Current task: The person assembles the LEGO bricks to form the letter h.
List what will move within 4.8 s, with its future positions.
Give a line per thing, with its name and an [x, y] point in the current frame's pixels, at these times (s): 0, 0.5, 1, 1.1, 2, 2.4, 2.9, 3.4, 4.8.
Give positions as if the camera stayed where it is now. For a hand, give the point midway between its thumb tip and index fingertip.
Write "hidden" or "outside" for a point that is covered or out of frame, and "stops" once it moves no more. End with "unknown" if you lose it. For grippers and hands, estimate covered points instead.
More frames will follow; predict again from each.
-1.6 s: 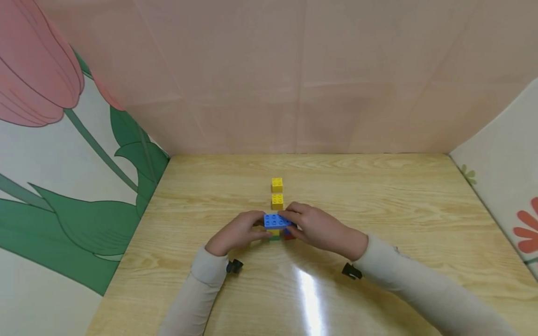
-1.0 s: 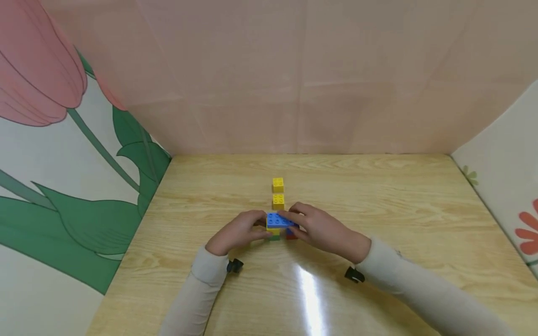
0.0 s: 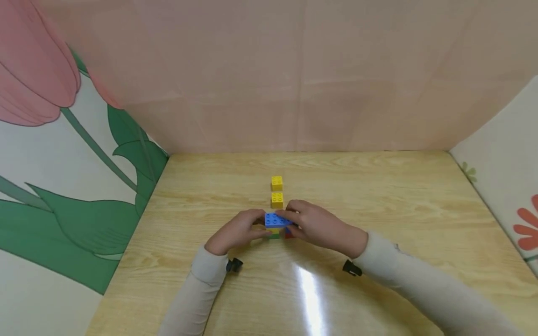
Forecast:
right hand: [292, 222] [292, 221] [291, 221] [291, 222] [290, 222] [291, 222] [290, 213] [295, 189] [292, 197]

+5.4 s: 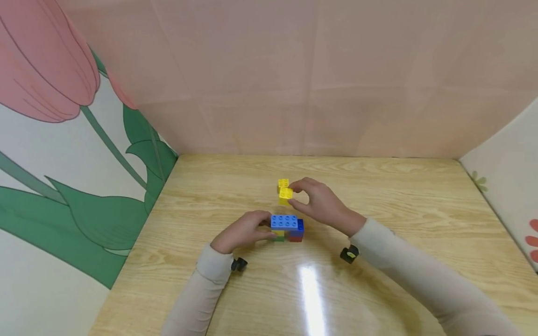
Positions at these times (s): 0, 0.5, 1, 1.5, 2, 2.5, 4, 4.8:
yellow 2x2 LEGO brick: [286, 195] [281, 201] [277, 212] stops
right hand: [299, 197] [294, 203] [291, 213] [291, 216] stops

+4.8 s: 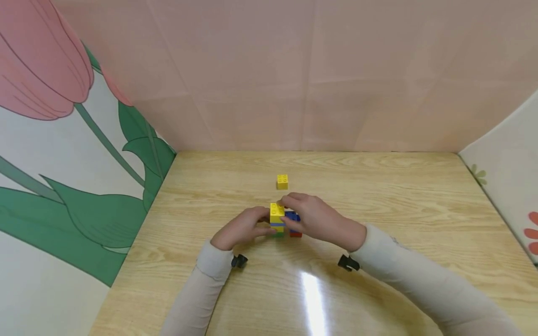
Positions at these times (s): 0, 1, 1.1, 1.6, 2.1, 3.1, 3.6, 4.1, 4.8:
right hand: [290, 215] [288, 214] [288, 214] [288, 214] [288, 215] [288, 215] [289, 214] [291, 210] [296, 183]

